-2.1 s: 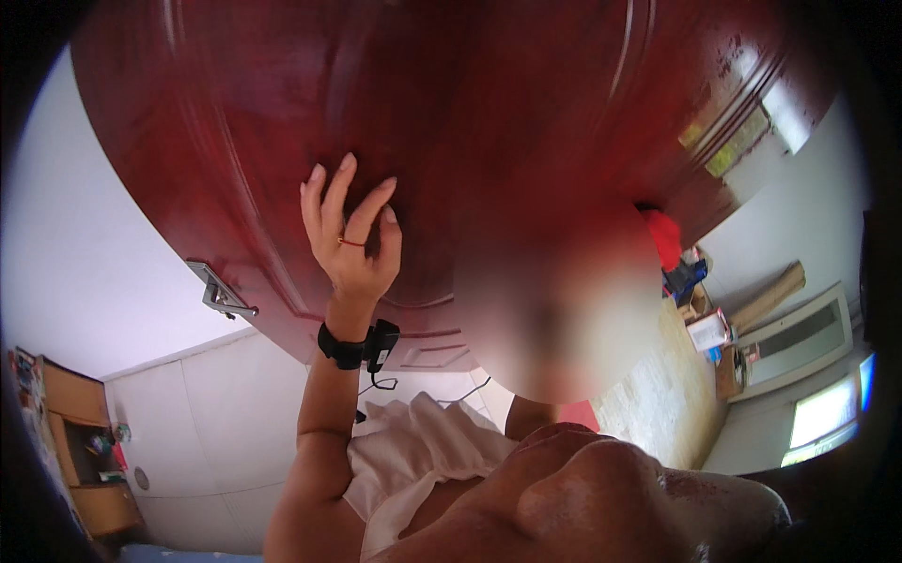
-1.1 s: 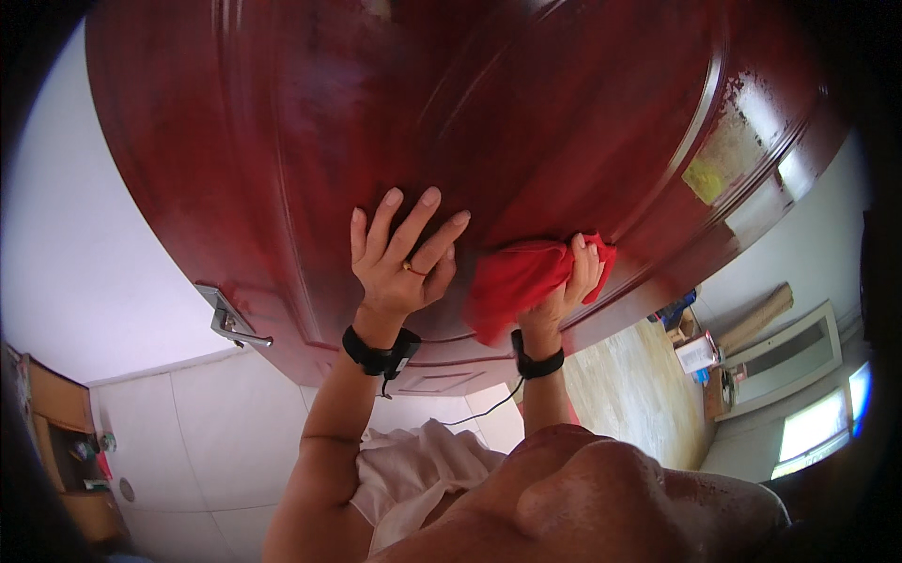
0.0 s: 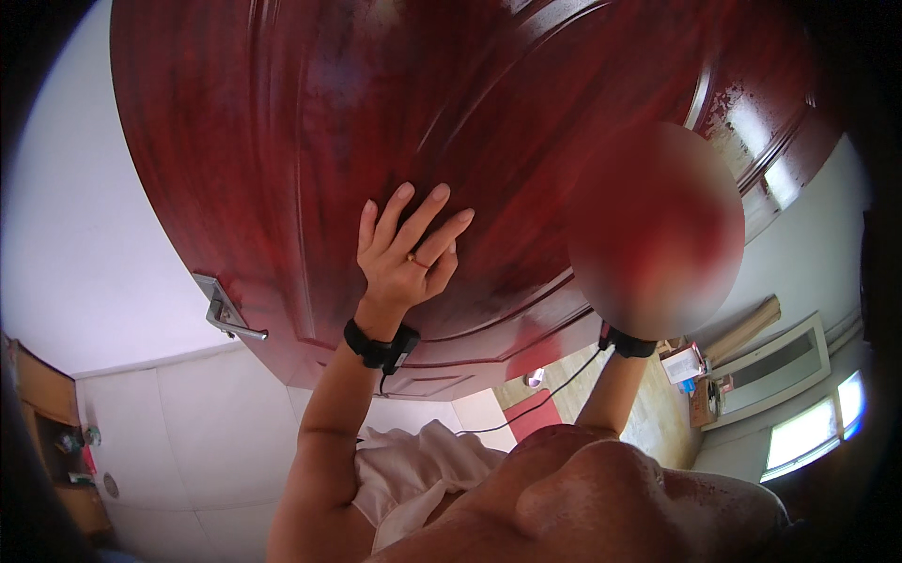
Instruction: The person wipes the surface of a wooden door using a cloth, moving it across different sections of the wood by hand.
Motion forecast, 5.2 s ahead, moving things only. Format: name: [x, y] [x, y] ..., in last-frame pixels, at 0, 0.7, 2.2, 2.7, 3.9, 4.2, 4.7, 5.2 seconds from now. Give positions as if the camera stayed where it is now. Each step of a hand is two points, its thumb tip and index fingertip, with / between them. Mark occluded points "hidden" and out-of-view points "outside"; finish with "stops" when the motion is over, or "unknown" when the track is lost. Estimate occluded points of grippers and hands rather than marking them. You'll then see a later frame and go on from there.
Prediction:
red cloth: [674, 242] [694, 272] [556, 309] [654, 320] [736, 244] [726, 239] [737, 242] [702, 243]
right hand: [681, 231]/[703, 223] [712, 248]/[717, 233] [569, 305]/[584, 275] [649, 337]/[674, 307] [703, 248]/[733, 237] [713, 238]/[746, 234] [715, 238]/[748, 231] [655, 258]/[688, 232]

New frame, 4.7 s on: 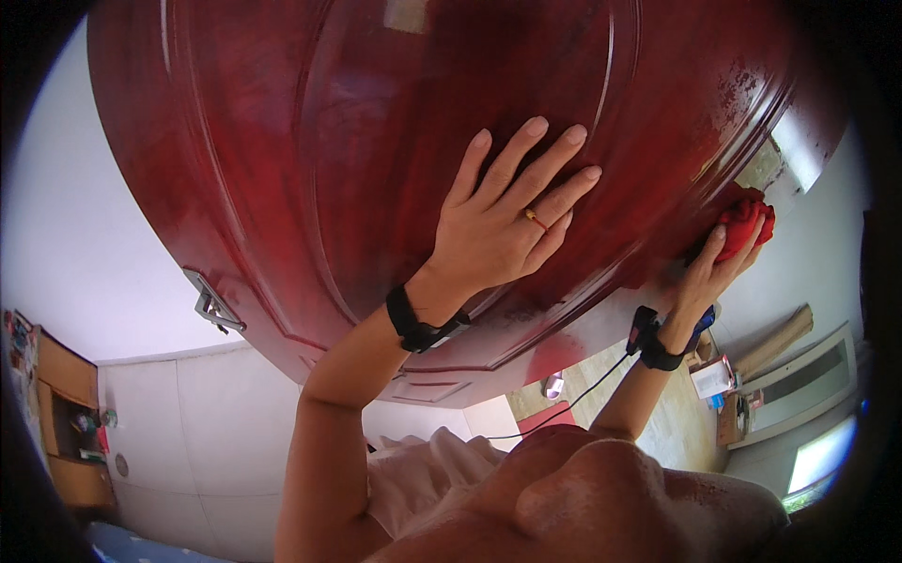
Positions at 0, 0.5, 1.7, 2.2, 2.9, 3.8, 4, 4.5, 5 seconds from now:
red cloth: [743, 228] [694, 231] [630, 205] [649, 250] [707, 255] [674, 294] [680, 264] [690, 281] [719, 255]
left hand: [558, 207]/[588, 172] [560, 211]/[592, 174] [537, 229]/[557, 201] [524, 222]/[536, 187] [544, 223]/[558, 188] [663, 220]/[691, 195] [662, 220]/[686, 193] [661, 216]/[685, 189] [663, 223]/[696, 200]
right hand: [714, 224]/[756, 213] [636, 253]/[674, 217] [593, 242]/[623, 194] [633, 268]/[673, 245] [691, 272]/[723, 245] [668, 289]/[684, 273] [665, 289]/[671, 271] [673, 279]/[705, 258] [683, 269]/[715, 246]

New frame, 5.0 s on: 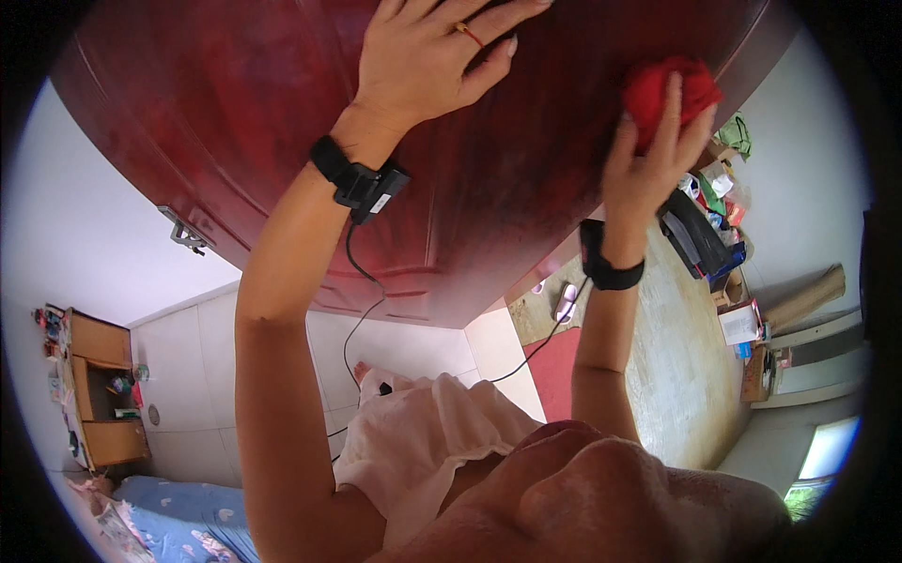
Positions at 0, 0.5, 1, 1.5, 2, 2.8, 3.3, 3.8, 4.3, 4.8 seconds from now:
red cloth: [668, 101] [589, 115] [445, 125] outside outside outside [347, 170] [327, 114] [432, 116] [369, 201]
left hand: [504, 37]/outside [509, 50]/[550, 23] [404, 63]/[437, 29] [213, 31]/outside [205, 34]/outside [204, 39]/outside [212, 34]/outside [213, 33]/outside [210, 36]/outside [216, 36]/outside
right hand: [620, 127]/[648, 81] [560, 155]/[543, 110] [428, 142]/[398, 112] outside outside [355, 25]/outside [348, 188]/[305, 172] [337, 126]/[316, 80] [401, 158]/[380, 118] [363, 212]/[340, 198]

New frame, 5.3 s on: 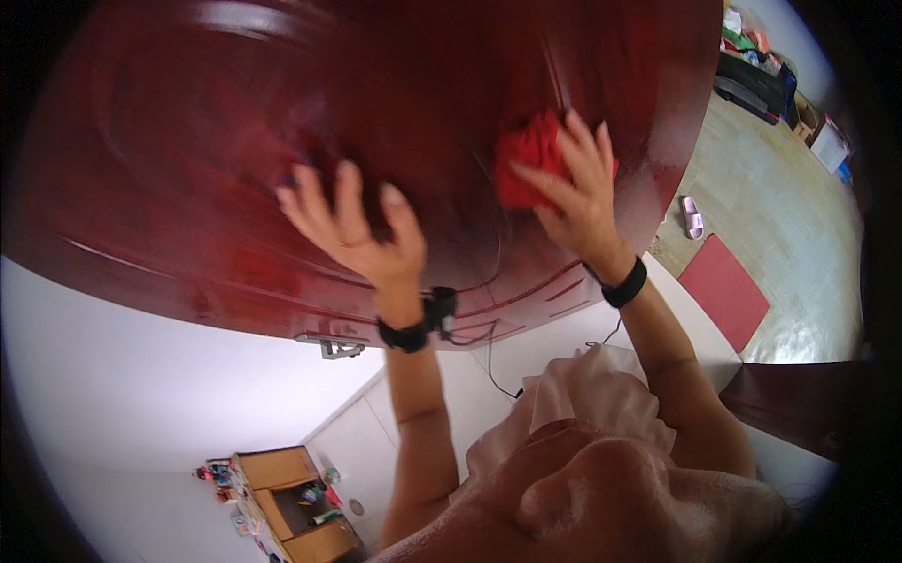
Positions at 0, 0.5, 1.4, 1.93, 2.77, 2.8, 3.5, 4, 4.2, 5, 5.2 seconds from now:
red cloth: [547, 163] [588, 89] [621, 115] [680, 82] [706, 72] [708, 74] [681, 126] [697, 159] [674, 177] [599, 217] [594, 224]
left hand: [365, 176]/[324, 148] [499, 181]/[481, 154] [491, 192]/[477, 170] [493, 188]/[483, 166] [496, 187]/[481, 163] [497, 187]/[481, 163] [499, 182]/[487, 155] [499, 186]/[497, 157] [498, 186]/[496, 158] [504, 181]/[501, 153] [503, 183]/[507, 152]
right hand: [549, 179]/[521, 147] [584, 140]/[561, 106] [599, 150]/[598, 109] [652, 112]/[661, 63] [676, 90]/[703, 50] [677, 91]/[705, 53] [661, 147]/[691, 112] [671, 180]/[684, 150] [661, 182]/[683, 154] [602, 227]/[610, 204] [581, 238]/[582, 214]

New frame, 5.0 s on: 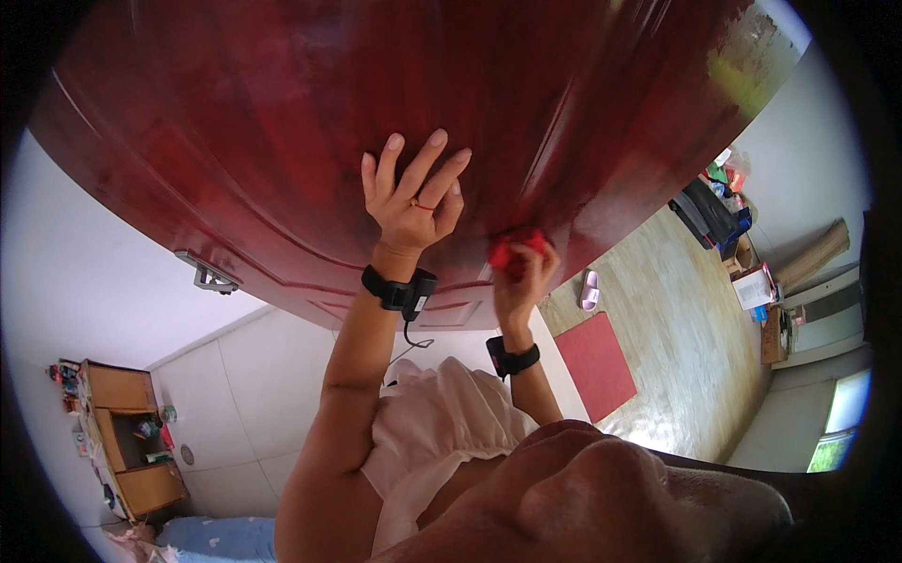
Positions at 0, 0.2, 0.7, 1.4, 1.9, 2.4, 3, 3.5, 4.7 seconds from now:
red cloth: [517, 252] [510, 256] [493, 241] [359, 225] [287, 70] [344, 213] [320, 193] [463, 55] [503, 245]
left hand: [451, 179]/[461, 152] [450, 181]/[469, 153] [431, 209]/[453, 192] [241, 203]/[232, 184] [241, 209]/[228, 180] [281, 257]/[280, 220] [291, 230]/[295, 219] [308, 235]/[312, 229] [403, 222]/[404, 216]
right hand: [516, 262]/[534, 244] [493, 264]/[504, 243] [486, 246]/[507, 223] [366, 232]/[344, 206] [293, 126]/[247, 67] [327, 240]/[298, 225] [318, 207]/[278, 182] [441, 111]/[392, 46] [490, 262]/[479, 227]

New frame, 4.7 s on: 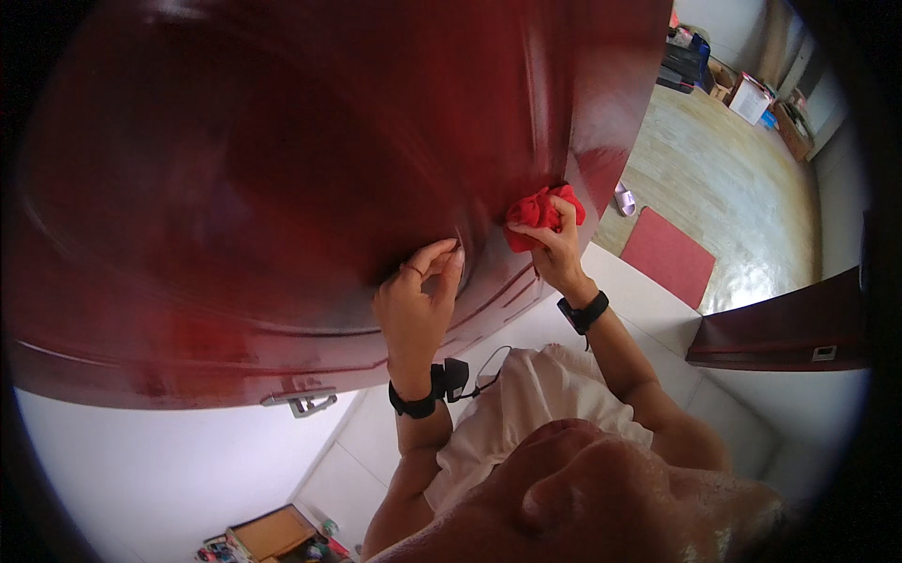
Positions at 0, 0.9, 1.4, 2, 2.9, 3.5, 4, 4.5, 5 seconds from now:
red cloth: [544, 217] [563, 177] [578, 153] [617, 49] [627, 113] [659, 56] [622, 181] [559, 220] [627, 164]
left hand: [455, 256]/[451, 249] [441, 243]/[443, 243] [438, 240]/[439, 245] [468, 223]/[459, 230] [455, 218]/[459, 222] [452, 220]/[458, 227] [450, 218]/[456, 224] [457, 219]/[460, 223] [472, 215]/[474, 222]
right hand: [542, 238]/[516, 215] [555, 210]/[531, 186] [563, 174]/[535, 148] [607, 92]/[578, 49] [606, 125]/[598, 87] [634, 72]/[638, 39] [611, 187]/[621, 167] [552, 231]/[542, 215] [616, 154]/[635, 129]

